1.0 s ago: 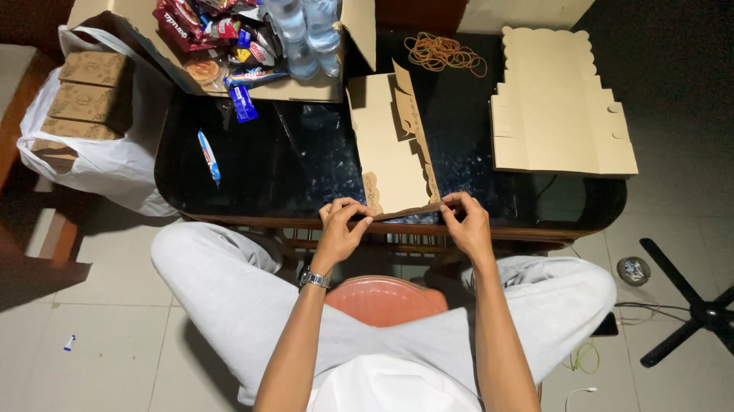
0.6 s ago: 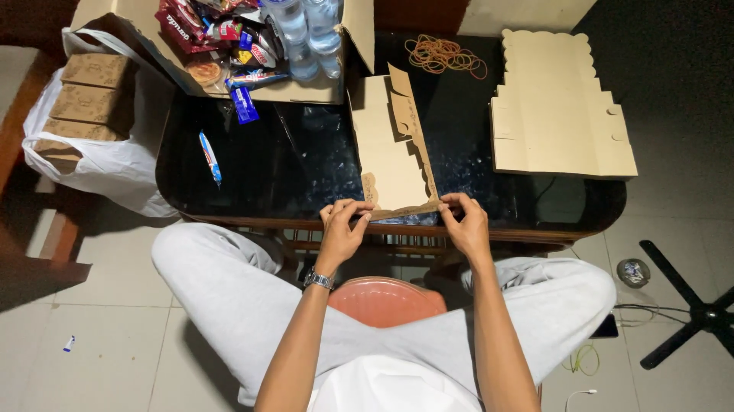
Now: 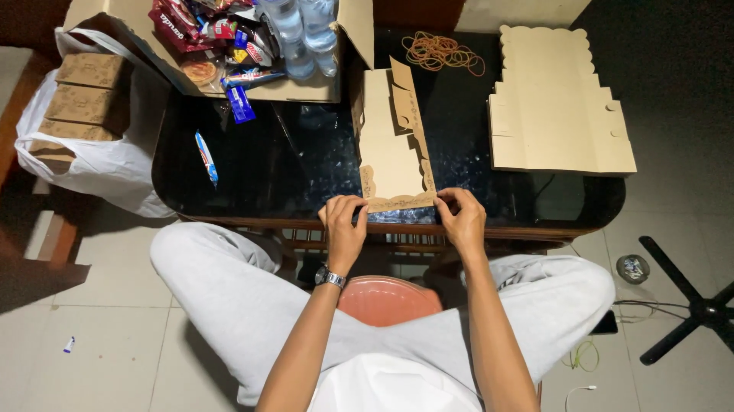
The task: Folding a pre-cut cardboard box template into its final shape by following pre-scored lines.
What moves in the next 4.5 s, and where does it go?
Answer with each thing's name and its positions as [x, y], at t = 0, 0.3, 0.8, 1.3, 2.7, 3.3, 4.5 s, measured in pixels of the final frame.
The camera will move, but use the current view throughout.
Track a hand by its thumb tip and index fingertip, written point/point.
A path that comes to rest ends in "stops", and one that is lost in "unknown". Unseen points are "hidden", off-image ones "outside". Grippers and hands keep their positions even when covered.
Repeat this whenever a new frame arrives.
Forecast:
partly folded brown cardboard box template: [392, 140] [392, 140] [392, 139] [395, 140] [395, 144] [404, 150] [403, 168]
left hand: [366, 209]/[367, 205] [370, 207]/[367, 206] [396, 204]/[369, 201] [370, 204]/[363, 207] [382, 216]/[369, 194] [380, 231]/[375, 188] [368, 218]/[378, 209]
right hand: [437, 202]/[439, 195] [435, 199]/[435, 197] [409, 209]/[436, 202] [431, 203]/[436, 201] [427, 217]/[436, 205] [441, 226]/[445, 224] [432, 224]/[431, 208]

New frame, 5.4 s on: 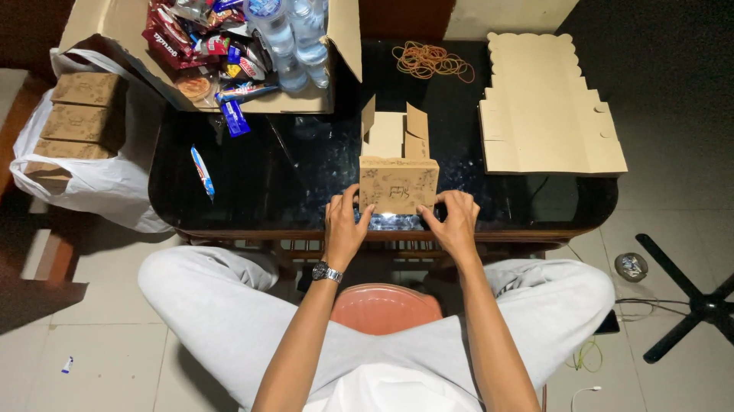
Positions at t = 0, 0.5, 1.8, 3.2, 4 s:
left hand: [371, 207]/[358, 187] [376, 215]/[379, 208] [373, 238]/[371, 214] [372, 238]/[370, 214] [359, 218]/[357, 212]
right hand: [421, 211]/[436, 207] [418, 209]/[422, 210] [385, 225]/[386, 218] [426, 221]/[425, 219] [426, 221]/[435, 217]

